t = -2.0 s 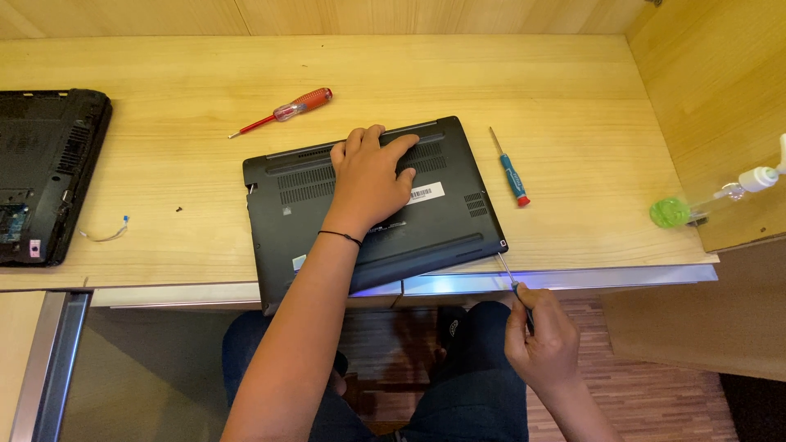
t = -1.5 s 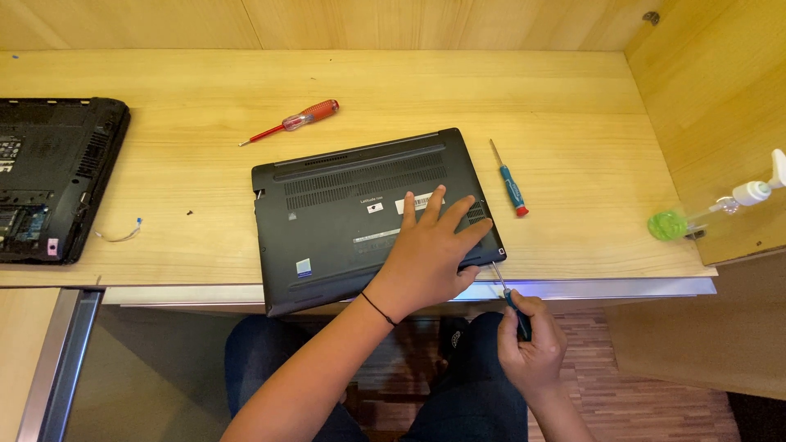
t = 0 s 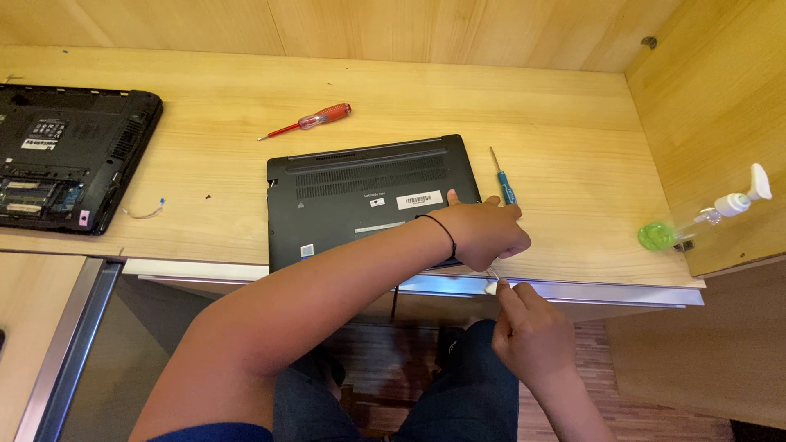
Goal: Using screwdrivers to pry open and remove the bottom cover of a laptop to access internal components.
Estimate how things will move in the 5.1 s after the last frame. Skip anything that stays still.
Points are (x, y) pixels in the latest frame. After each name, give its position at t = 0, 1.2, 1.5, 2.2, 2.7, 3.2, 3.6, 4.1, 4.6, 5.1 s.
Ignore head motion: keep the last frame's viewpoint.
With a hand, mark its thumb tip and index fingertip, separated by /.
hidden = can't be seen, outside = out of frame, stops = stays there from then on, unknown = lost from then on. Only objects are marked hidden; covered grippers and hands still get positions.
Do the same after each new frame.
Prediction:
small blue screwdriver with red cap: (501, 282) (459, 298) (477, 298) (478, 294) (479, 293) (489, 288) (472, 292) (459, 287) (459, 286) (449, 286)
left hand: (480, 243)/(495, 258) (488, 241)/(501, 262) (486, 238)/(500, 260) (484, 238)/(500, 260) (488, 241)/(503, 260) (484, 237)/(497, 258) (435, 264)/(470, 234) (423, 230)/(443, 201) (292, 190)/(303, 175) (335, 226)/(341, 208)
right hand: (513, 311)/(500, 283) (473, 313)/(457, 296) (490, 315)/(476, 303) (492, 315)/(478, 296) (490, 313)/(480, 300) (497, 305)/(488, 292) (476, 305)/(472, 293) (474, 307)/(460, 295) (456, 288)/(455, 291) (450, 288)/(453, 281)

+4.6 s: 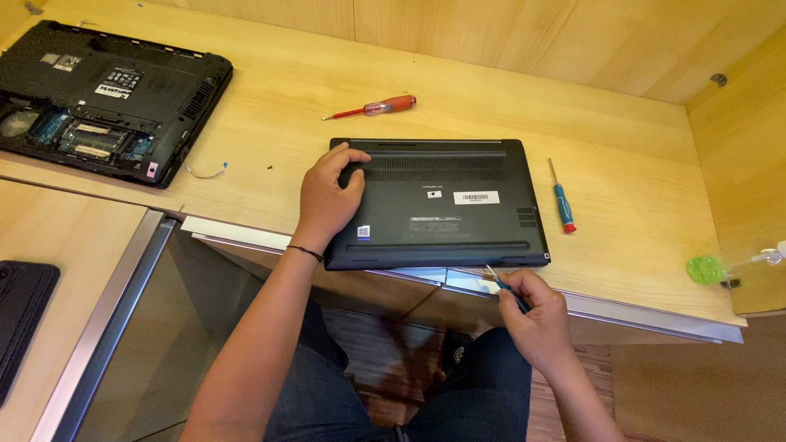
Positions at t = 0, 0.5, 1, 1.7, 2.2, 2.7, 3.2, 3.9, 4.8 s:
black laptop bottom cover: (434, 204) (438, 199) (432, 202) (435, 118) (324, 74) (316, 77) (323, 83) (340, 70) (345, 87)
small blue screwdriver with red cap: (507, 290) (498, 288) (492, 289) (590, 268) (613, 213) stops
red tester screwdriver: (373, 109) (373, 109) (373, 109) (373, 109) (373, 109) (373, 109) (373, 109) (373, 109) (365, 128)
left hand: (357, 173)/(369, 160) (396, 213)/(404, 197) (436, 260)/(452, 237) (415, 160)/(447, 145) (315, 92)/(329, 82) (274, 106)/(269, 93) (296, 126)/(284, 125) (341, 133)/(334, 104) (335, 125)/(350, 140)
right hand: (503, 292)/(502, 294) (497, 290)/(502, 284) (493, 295)/(494, 291) (588, 277)/(594, 266) (617, 245)/(604, 217) (619, 245)/(609, 222) (615, 248)/(608, 222) (573, 241)/(560, 219) (580, 242)/(573, 222)

